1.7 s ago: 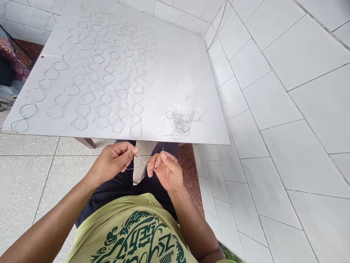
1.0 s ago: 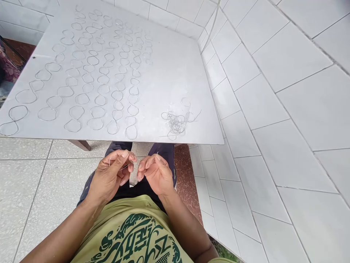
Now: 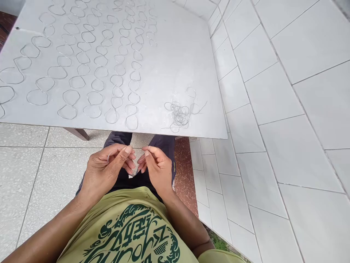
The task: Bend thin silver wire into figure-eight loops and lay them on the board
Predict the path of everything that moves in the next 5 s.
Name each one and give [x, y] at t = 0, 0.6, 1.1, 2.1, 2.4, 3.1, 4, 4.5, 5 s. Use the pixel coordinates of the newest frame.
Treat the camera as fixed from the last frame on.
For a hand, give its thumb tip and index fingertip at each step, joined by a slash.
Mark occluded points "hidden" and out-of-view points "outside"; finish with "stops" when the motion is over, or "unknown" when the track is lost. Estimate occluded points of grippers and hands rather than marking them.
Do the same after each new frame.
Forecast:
thin silver wire piece: [137, 149] [139, 151] [136, 152] [127, 171] [129, 177] [134, 164] [130, 160] [130, 163] [135, 160]
left hand: [132, 149]/[134, 155] [138, 144]/[138, 154] [135, 139]/[137, 153] [126, 149]/[130, 161] [130, 152]/[133, 166] [139, 151]/[137, 163] [130, 135]/[134, 147] [130, 137]/[132, 151] [134, 145]/[135, 159]
right hand: [147, 152]/[142, 151] [147, 158]/[136, 151] [145, 159]/[134, 152] [140, 166]/[139, 183] [137, 166]/[145, 184] [133, 165]/[145, 178] [141, 152]/[143, 165] [139, 155]/[142, 169] [137, 158]/[145, 171]

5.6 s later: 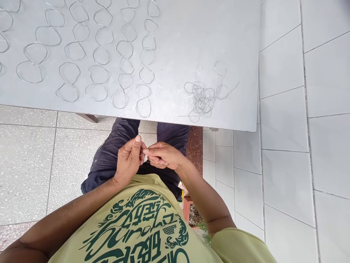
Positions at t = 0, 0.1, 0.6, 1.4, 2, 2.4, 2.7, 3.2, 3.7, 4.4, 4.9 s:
thin silver wire piece: [143, 152] [142, 151] [137, 157] [140, 161] [155, 134] [177, 3] [165, 13] outside stops
thin silver wire piece: [221, 73] [221, 73] [221, 73] [221, 73] [221, 73] [221, 73] [221, 73] [221, 73] [221, 73] [225, 62] [257, 26]
left hand: [142, 137]/[145, 152] [138, 135]/[143, 150] [133, 132]/[138, 146] [131, 134]/[141, 144] [120, 135]/[133, 140] [118, 135]/[123, 142] [117, 132]/[123, 140] [117, 131]/[123, 138] [121, 132]/[124, 137] [129, 134]/[127, 137] [131, 135]/[128, 138]
right hand: [143, 151]/[156, 159] [143, 149]/[151, 157] [146, 148]/[139, 149] [151, 149]/[145, 152] [159, 141]/[162, 154] [176, 15]/[174, 23] [166, 18]/[167, 18] [165, 17]/[163, 19] [230, 30]/[234, 35] [228, 66]/[234, 65] [260, 35]/[266, 27]

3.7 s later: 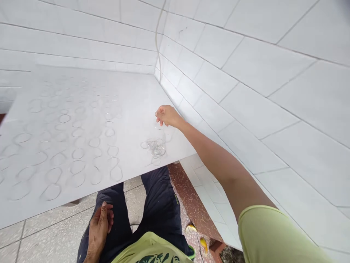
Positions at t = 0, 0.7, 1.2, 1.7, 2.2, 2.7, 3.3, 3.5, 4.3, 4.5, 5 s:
thin silver wire piece: [157, 127] [163, 127] [165, 112] [140, 164] [134, 190] [136, 182] [138, 190] [144, 205] [134, 246] [136, 215] [133, 198]
left hand: [108, 204]/[112, 209] [116, 203]/[115, 206] [118, 203]/[117, 208] [143, 182]/[144, 174] [130, 185]/[135, 189] [134, 189]/[135, 185] [134, 191]/[136, 196] [140, 199]/[140, 204] [118, 197]/[120, 201] [132, 216]/[130, 218] [123, 196]/[132, 197]
right hand: [155, 117]/[158, 118] [166, 127]/[168, 126] [170, 113]/[170, 111] [156, 162]/[158, 164] [139, 182]/[137, 179] [143, 182]/[139, 180] [142, 188]/[136, 188] [145, 186]/[140, 195] [154, 209]/[159, 223] [153, 194]/[150, 205] [152, 188]/[148, 196]

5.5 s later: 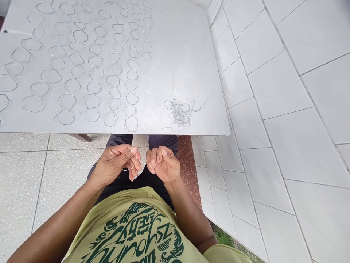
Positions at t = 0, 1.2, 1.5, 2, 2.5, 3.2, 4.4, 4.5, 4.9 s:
thin silver wire piece: [140, 162] [140, 155] [143, 161] [142, 156] [143, 158] [144, 158] [144, 163] [144, 163] [144, 152]
left hand: [138, 149]/[140, 160] [137, 151]/[138, 156] [143, 160]/[142, 166] [142, 157]/[140, 165] [142, 155]/[138, 164] [142, 157]/[139, 165] [145, 162]/[140, 171] [144, 157]/[139, 166] [144, 153]/[140, 162]
right hand: [162, 151]/[160, 163] [154, 147]/[146, 144] [153, 153]/[146, 145] [147, 154]/[145, 142] [153, 149]/[147, 142] [151, 152]/[143, 147] [151, 151]/[154, 162] [157, 147]/[151, 157] [152, 151]/[145, 150]

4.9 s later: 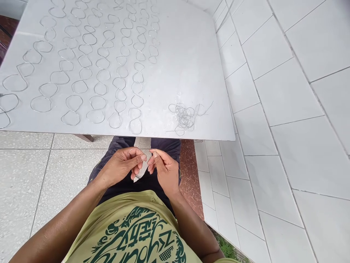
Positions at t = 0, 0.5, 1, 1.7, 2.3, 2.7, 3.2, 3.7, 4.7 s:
thin silver wire piece: [148, 155] [149, 156] [147, 159] [149, 165] [145, 156] [143, 154] [141, 153] [141, 158] [140, 166]
left hand: [148, 156]/[143, 164] [150, 157]/[144, 166] [146, 156]/[143, 164] [150, 165]/[145, 171] [146, 151]/[148, 152] [147, 157]/[144, 142] [138, 160]/[140, 157] [142, 162]/[141, 165] [141, 166]/[138, 170]
right hand: [156, 153]/[149, 152] [156, 154]/[152, 148] [158, 151]/[154, 164] [156, 159]/[159, 174] [156, 159]/[148, 160] [155, 158]/[147, 161] [150, 160]/[142, 161] [149, 162]/[141, 163] [143, 169]/[135, 168]

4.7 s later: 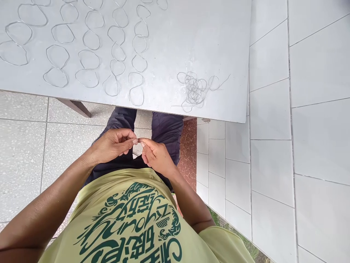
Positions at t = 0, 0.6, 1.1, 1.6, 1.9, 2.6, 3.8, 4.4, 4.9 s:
thin silver wire piece: [138, 142] [136, 141] [137, 143] [142, 130] [136, 136] [130, 130] [142, 141] [166, 27] [157, 27]
left hand: [139, 142]/[136, 146] [140, 137]/[136, 143] [135, 143]/[134, 149] [137, 141]/[141, 130] [130, 131]/[130, 126] [130, 130]/[133, 136] [133, 139]/[139, 143] [128, 139]/[126, 147] [126, 135]/[126, 141]
right hand: [142, 145]/[133, 144] [148, 139]/[143, 148] [145, 140]/[142, 149] [153, 134]/[148, 141] [151, 137]/[144, 143] [143, 140]/[137, 148] [149, 128]/[146, 134] [169, 18]/[168, 28] [157, 19]/[164, 16]

